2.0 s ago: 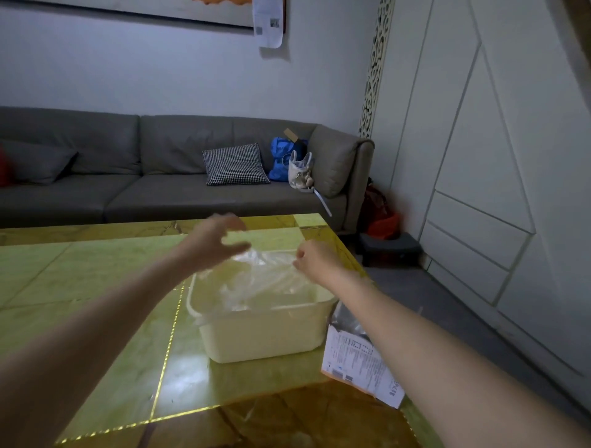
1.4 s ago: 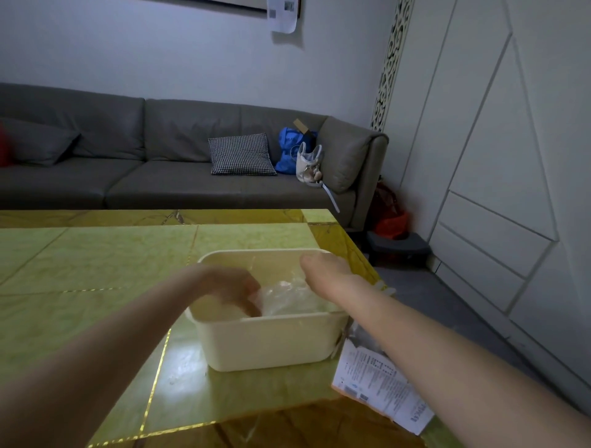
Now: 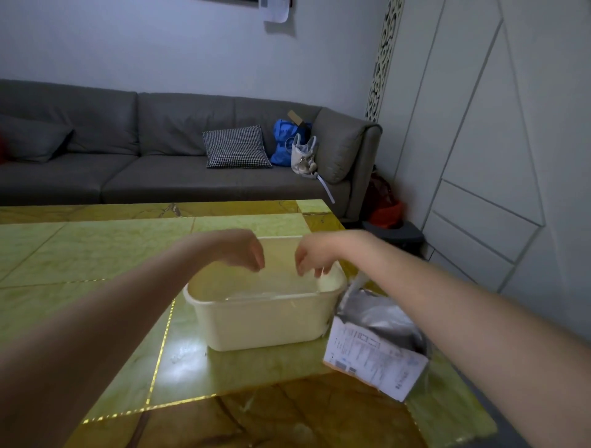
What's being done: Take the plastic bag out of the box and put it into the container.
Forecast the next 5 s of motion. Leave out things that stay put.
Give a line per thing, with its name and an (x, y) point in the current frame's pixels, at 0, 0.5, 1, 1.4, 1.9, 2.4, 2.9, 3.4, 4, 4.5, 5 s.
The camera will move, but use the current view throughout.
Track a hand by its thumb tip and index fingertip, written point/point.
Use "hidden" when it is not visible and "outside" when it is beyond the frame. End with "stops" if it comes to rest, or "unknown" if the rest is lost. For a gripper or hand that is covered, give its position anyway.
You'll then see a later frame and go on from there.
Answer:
clear plastic glove: hidden (373, 293) (341, 227) (351, 216) (336, 220) (342, 223) (276, 256) (284, 284) (273, 290) hidden hidden
left hand: (259, 266)/(267, 266) (365, 291)/(357, 280) (329, 228)/(335, 227) (279, 223)/(277, 228) (330, 196)/(330, 201) (317, 218)/(315, 229) (276, 199)/(270, 182) (253, 296)/(262, 279) (241, 301)/(240, 301) (274, 259)/(275, 262) (352, 328)/(356, 318)
right hand: (300, 270)/(299, 270) (356, 249)/(353, 250) (342, 235)/(365, 229) (393, 193)/(398, 191) (348, 177)/(361, 175) (353, 158)/(354, 164) (324, 219)/(320, 221) (311, 261)/(304, 257) (294, 299)/(296, 291) (306, 270)/(313, 268) (382, 316)/(382, 303)

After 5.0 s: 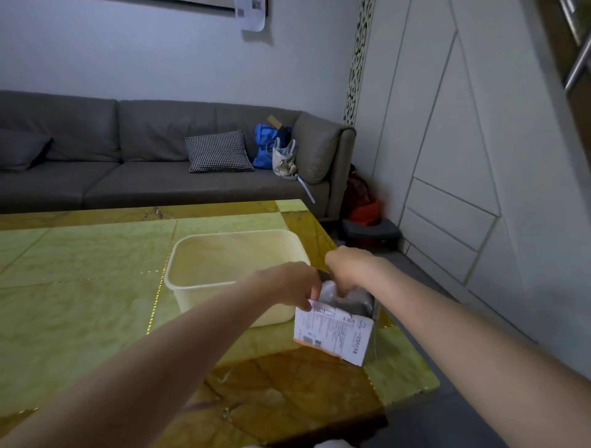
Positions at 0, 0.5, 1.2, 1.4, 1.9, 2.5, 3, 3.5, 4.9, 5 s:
clear plastic glove: hidden (345, 273) (330, 259) (323, 254) (314, 215) (283, 182) (252, 182) (241, 254) hidden hidden
small white cardboard box: (336, 326) (344, 305) (340, 311) stops
left hand: (313, 304)/(318, 296) (321, 282)/(320, 280) (319, 239)/(315, 219) (308, 233)/(306, 237) (289, 175)/(298, 186) (258, 141)/(261, 150) (226, 191)/(224, 202) (209, 223)/(208, 212) (291, 246)/(297, 226) (307, 248)/(312, 227)
right hand: (339, 293)/(339, 282) (328, 264)/(332, 256) (309, 223)/(313, 215) (327, 222)/(329, 230) (310, 269)/(316, 279) (296, 149)/(293, 157) (292, 145)/(286, 149) (292, 230)/(287, 211) (307, 247)/(308, 241) (304, 232)/(298, 236)

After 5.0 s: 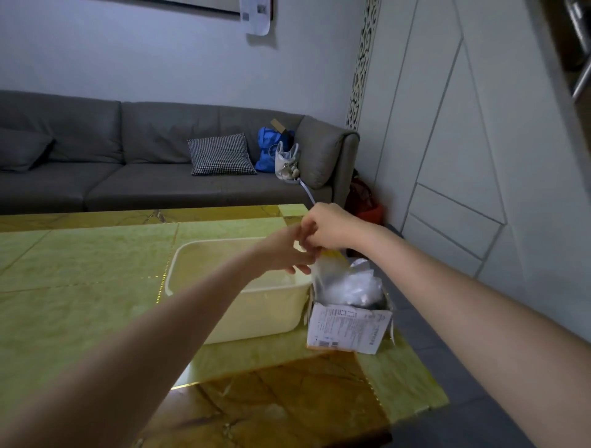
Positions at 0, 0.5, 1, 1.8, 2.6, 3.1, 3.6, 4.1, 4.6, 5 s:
clear plastic glove: (331, 266) (301, 213) (299, 222) (247, 245) (249, 289) hidden hidden hidden hidden hidden
clear plastic glove: hidden hidden hidden hidden hidden hidden (354, 281) (348, 274) (354, 236) (305, 227)
left hand: (313, 257)/(318, 235) (301, 218)/(301, 221) (270, 231)/(264, 238) (195, 237)/(193, 233) (224, 296)/(234, 292) (277, 249)/(282, 248) (343, 292)/(344, 268) (340, 291)/(340, 273) (343, 278)/(341, 268) (302, 224)/(302, 220)
right hand: (310, 240)/(304, 244) (302, 216)/(307, 210) (341, 188)/(327, 191) (305, 214)/(298, 212) (270, 282)/(267, 282) (298, 261)/(317, 254) (348, 258)/(353, 252) (331, 249)/(332, 248) (351, 165)/(349, 170) (307, 196)/(317, 194)

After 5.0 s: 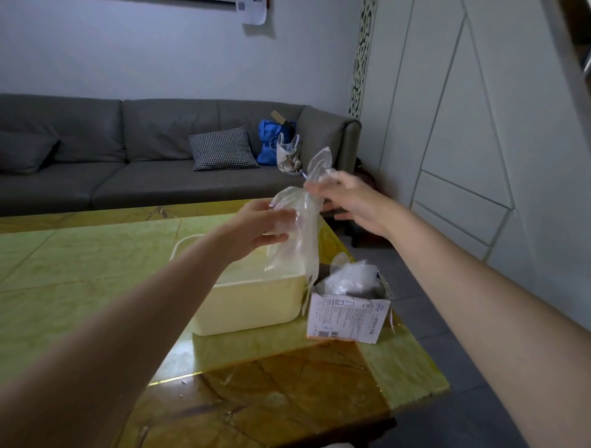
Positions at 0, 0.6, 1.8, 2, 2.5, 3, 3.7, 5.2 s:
clear plastic glove: (300, 217) (308, 219) (291, 237) (294, 224) (262, 192) (286, 198) (259, 200) (244, 279)
left hand: (297, 215)/(297, 211) (281, 197)/(288, 205) (279, 216)/(283, 217) (284, 208)/(286, 206) (247, 187)/(249, 189) (228, 226)/(231, 230) (217, 197)/(232, 191) (205, 293)/(212, 288)
right hand: (299, 186)/(312, 184) (323, 204)/(327, 193) (323, 274)/(315, 278) (330, 213)/(319, 234) (307, 156)/(300, 166) (326, 152)/(320, 159) (288, 201)/(301, 184) (270, 283)/(270, 275)

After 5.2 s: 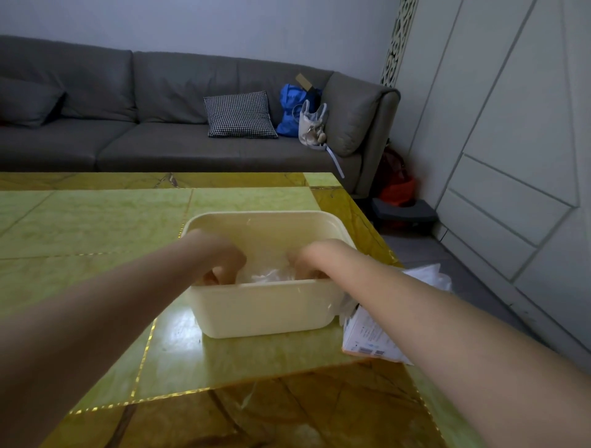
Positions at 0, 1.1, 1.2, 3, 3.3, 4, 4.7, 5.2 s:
clear plastic glove: (268, 271) (261, 285) (261, 285) hidden hidden hidden hidden hidden
clear plastic glove: hidden (375, 228) (384, 218) (285, 264) (272, 269) (275, 275) hidden hidden
clear plastic glove: hidden hidden hidden hidden hidden hidden (404, 287) (410, 265)
left hand: (220, 283)/(227, 276) (359, 168)/(362, 166) (331, 165)/(336, 167) unknown
right hand: (300, 279)/(297, 267) (371, 196)/(376, 195) (378, 187)/(384, 188) (316, 228)/(306, 214) (301, 278)/(282, 247) (296, 261)/(300, 246) (412, 272)/(411, 271) (381, 226)/(396, 221)

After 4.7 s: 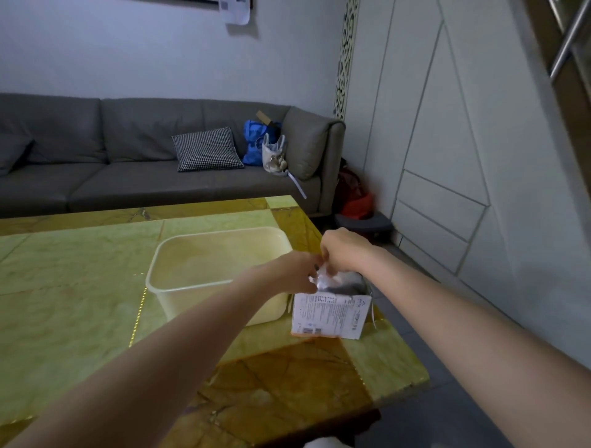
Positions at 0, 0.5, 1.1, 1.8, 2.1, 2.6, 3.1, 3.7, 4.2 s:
clear plastic glove: (325, 275) (323, 257) (316, 205) (279, 198) (229, 250) (238, 275) (217, 281) hidden hidden
left hand: (314, 284)/(322, 264) (312, 262)/(310, 259) (298, 220)/(302, 227) (201, 208)/(205, 213) (176, 179)/(176, 176) (202, 287)/(218, 269) (223, 272)/(227, 262) (223, 253)/(232, 255) (328, 287)/(328, 263)
right hand: (331, 264)/(331, 263) (300, 232)/(307, 227) (333, 149)/(336, 151) (311, 189)/(312, 195) (256, 225)/(261, 231) (265, 248)/(258, 248) (253, 271)/(249, 263) (264, 256)/(262, 252) (334, 269)/(334, 264)

